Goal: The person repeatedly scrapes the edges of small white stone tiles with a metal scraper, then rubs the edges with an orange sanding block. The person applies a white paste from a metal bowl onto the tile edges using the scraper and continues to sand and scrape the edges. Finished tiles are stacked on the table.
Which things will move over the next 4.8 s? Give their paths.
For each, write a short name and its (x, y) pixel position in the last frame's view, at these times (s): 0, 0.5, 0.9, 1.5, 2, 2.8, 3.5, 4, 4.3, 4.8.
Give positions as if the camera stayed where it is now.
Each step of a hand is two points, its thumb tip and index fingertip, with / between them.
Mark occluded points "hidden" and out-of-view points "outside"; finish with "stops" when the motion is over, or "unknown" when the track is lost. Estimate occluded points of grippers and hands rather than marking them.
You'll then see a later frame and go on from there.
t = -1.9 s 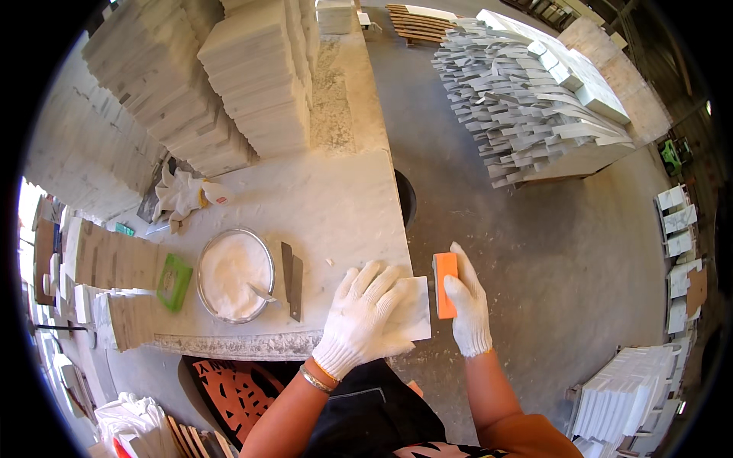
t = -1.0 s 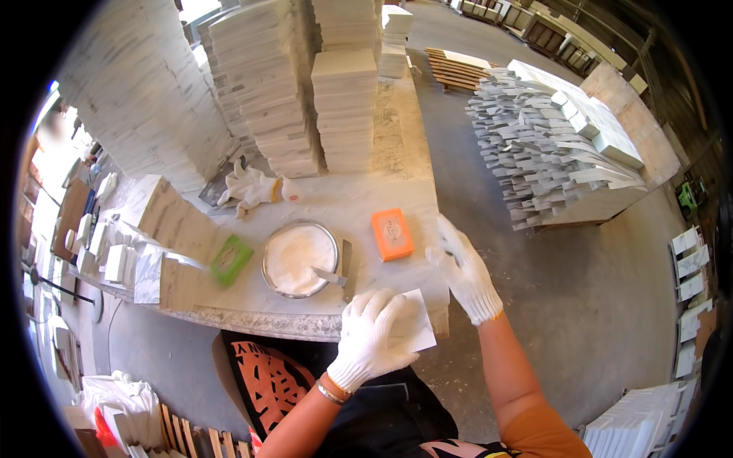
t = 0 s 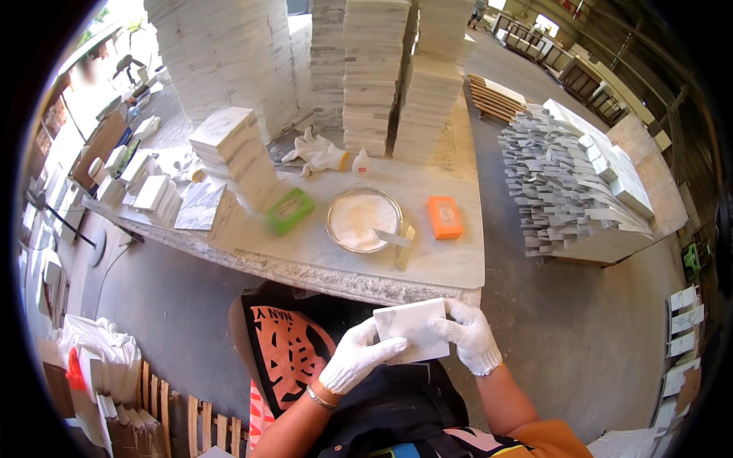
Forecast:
small white marble tile: (411, 332) (401, 331) (402, 341) (401, 346) (397, 341) (414, 327) (411, 326) (399, 322) (398, 321) (383, 316)
left hand: (404, 343)/(397, 313) (393, 345)/(389, 325) (387, 340)/(397, 323) (388, 342)/(398, 329) (388, 339)/(392, 324) (378, 327)/(395, 324) (374, 320)/(393, 315) (378, 324)/(386, 316) (375, 324)/(385, 315) (364, 331)/(375, 315)
right hand: (432, 321)/(425, 304) (426, 297)/(436, 266) (430, 340)/(416, 294) (442, 289)/(425, 286) (427, 314)/(413, 307) (437, 330)/(425, 318) (436, 325)/(422, 318) (433, 324)/(445, 293) (438, 321)/(445, 294) (409, 313)/(400, 309)

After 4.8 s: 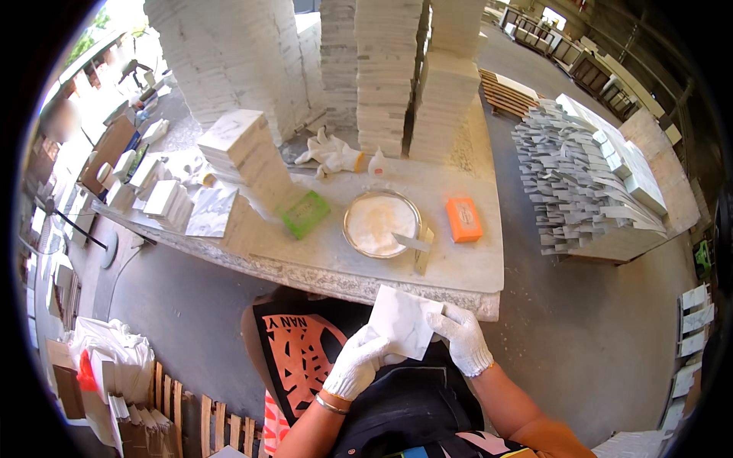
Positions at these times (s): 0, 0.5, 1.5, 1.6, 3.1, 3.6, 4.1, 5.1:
small white marble tile: (404, 322) (382, 307) (372, 282) stops
flat metal scraper blade: (411, 243) (413, 243) (402, 235) (402, 235) (400, 228) (404, 236) stops
left hand: (385, 338)/(395, 321) (370, 311)/(374, 294) (367, 279)/(372, 268) stops
right hand: (431, 319)/(421, 315) (427, 254)/(430, 239) (418, 234)/(411, 229) (417, 235)/(410, 229) (420, 234)/(415, 225) (421, 237)/(414, 232) (423, 243)/(416, 234) (431, 244)/(425, 240)

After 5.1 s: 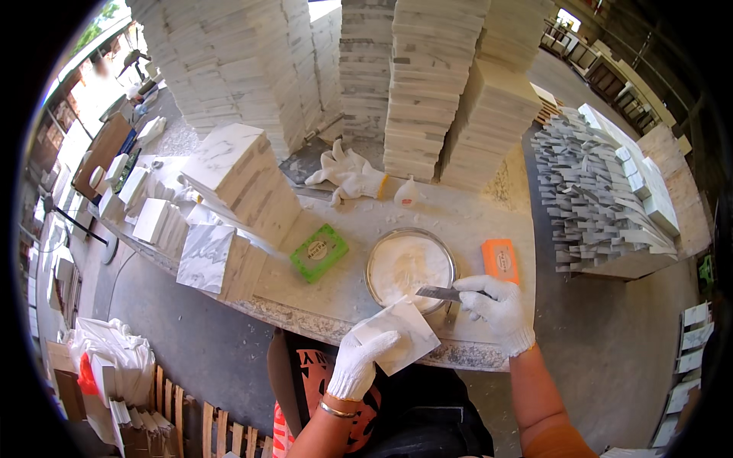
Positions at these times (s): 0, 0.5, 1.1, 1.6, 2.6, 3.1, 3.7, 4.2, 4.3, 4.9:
flat metal scraper blade: (441, 293) (443, 279) (443, 279) (443, 279) (443, 279) (443, 279) (443, 279) (443, 279) (443, 279) (430, 275)
small white squeeze bottle with red label: (407, 195) (407, 195) (442, 224) (451, 303) (450, 300) (459, 295) (423, 199) (414, 199) stops
right hand: (464, 296)/(456, 288) (439, 228)/(443, 208) (436, 239)/(434, 221) (450, 316)/(446, 301) (450, 315)/(447, 299) (460, 309)/(456, 286) (424, 209)/(423, 200) (446, 236)/(446, 219) (455, 265)/(457, 248) (448, 274)/(443, 265)

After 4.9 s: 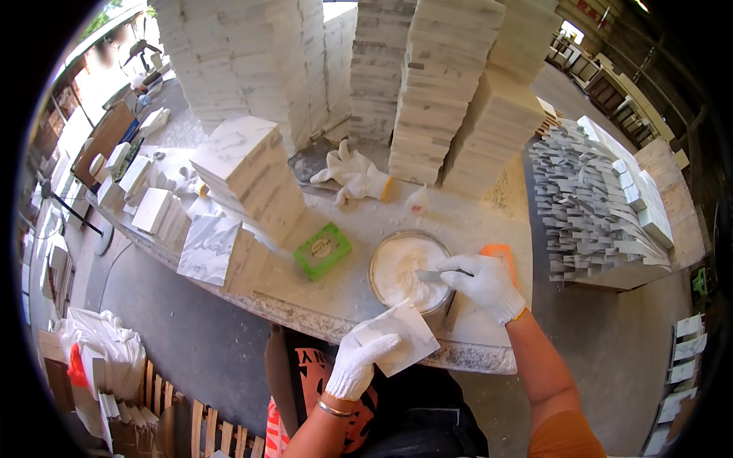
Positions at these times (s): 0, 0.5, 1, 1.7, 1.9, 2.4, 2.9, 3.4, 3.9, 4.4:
flat metal scraper blade: (432, 276) (433, 289) (434, 281) (438, 286) (440, 266) (448, 264) stops
small white squeeze bottle with red label: (417, 203) (417, 203) (417, 203) (417, 203) (417, 203) (419, 205) (467, 289) (451, 300) stops
right hand: (448, 277)/(443, 268) (451, 289)/(442, 281) (455, 287)/(453, 276) (460, 286)/(453, 280) (451, 266)/(451, 259) (418, 213)/(418, 198) (466, 303)/(462, 279) (450, 318)/(445, 302) stops

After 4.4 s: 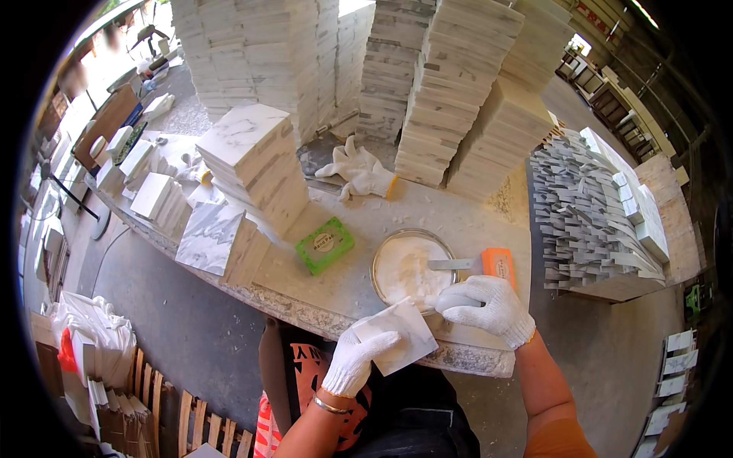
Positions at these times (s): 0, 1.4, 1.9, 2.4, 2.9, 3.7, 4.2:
small white marble tile: (395, 335) (394, 336) (380, 325) (378, 302) (463, 327) (512, 325) (504, 326)
flat metal scraper blade: (451, 264) (451, 264) (443, 268) (437, 270) (545, 307) (537, 333) (534, 336)
small white squeeze bottle with red label: (451, 299) (422, 198) stops
left hand: (392, 336)/(394, 320) (389, 334)/(392, 314) (378, 317)/(377, 301) (388, 289)/(383, 284) (473, 327)/(458, 313) (508, 340)/(524, 301) (487, 355)/(505, 311)
right hand: (450, 317)/(442, 299) (449, 221)/(448, 203) (443, 270)/(438, 262) (441, 274)/(436, 259) (538, 319)/(542, 302) (533, 345)/(532, 334) (527, 354)/(529, 339)

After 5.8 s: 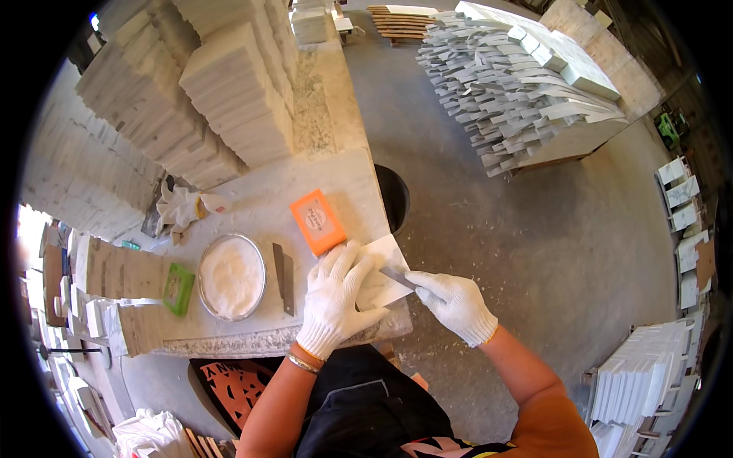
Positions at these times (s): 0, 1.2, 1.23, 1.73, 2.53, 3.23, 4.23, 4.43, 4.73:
small white marble tile: (380, 274) (377, 273) (377, 272) (351, 278) (344, 269) (359, 268) stops
flat metal scraper blade: (399, 277) (411, 274) (417, 270) (392, 258) (364, 278) (365, 258) (375, 252) (370, 256) (378, 255)
left hand: (377, 310)/(370, 260) (376, 311)/(371, 257) (376, 310)/(371, 257) (344, 293)/(340, 269) (352, 273)/(351, 265) (357, 277)/(353, 264) stops
right hand: (421, 288)/(411, 274) (426, 294)/(419, 270) (432, 291)/(427, 268) (417, 264)/(412, 259) (387, 263)/(369, 261) (397, 270)/(383, 253) (400, 276)/(394, 252) (396, 274)/(388, 253) (402, 276)/(395, 254)

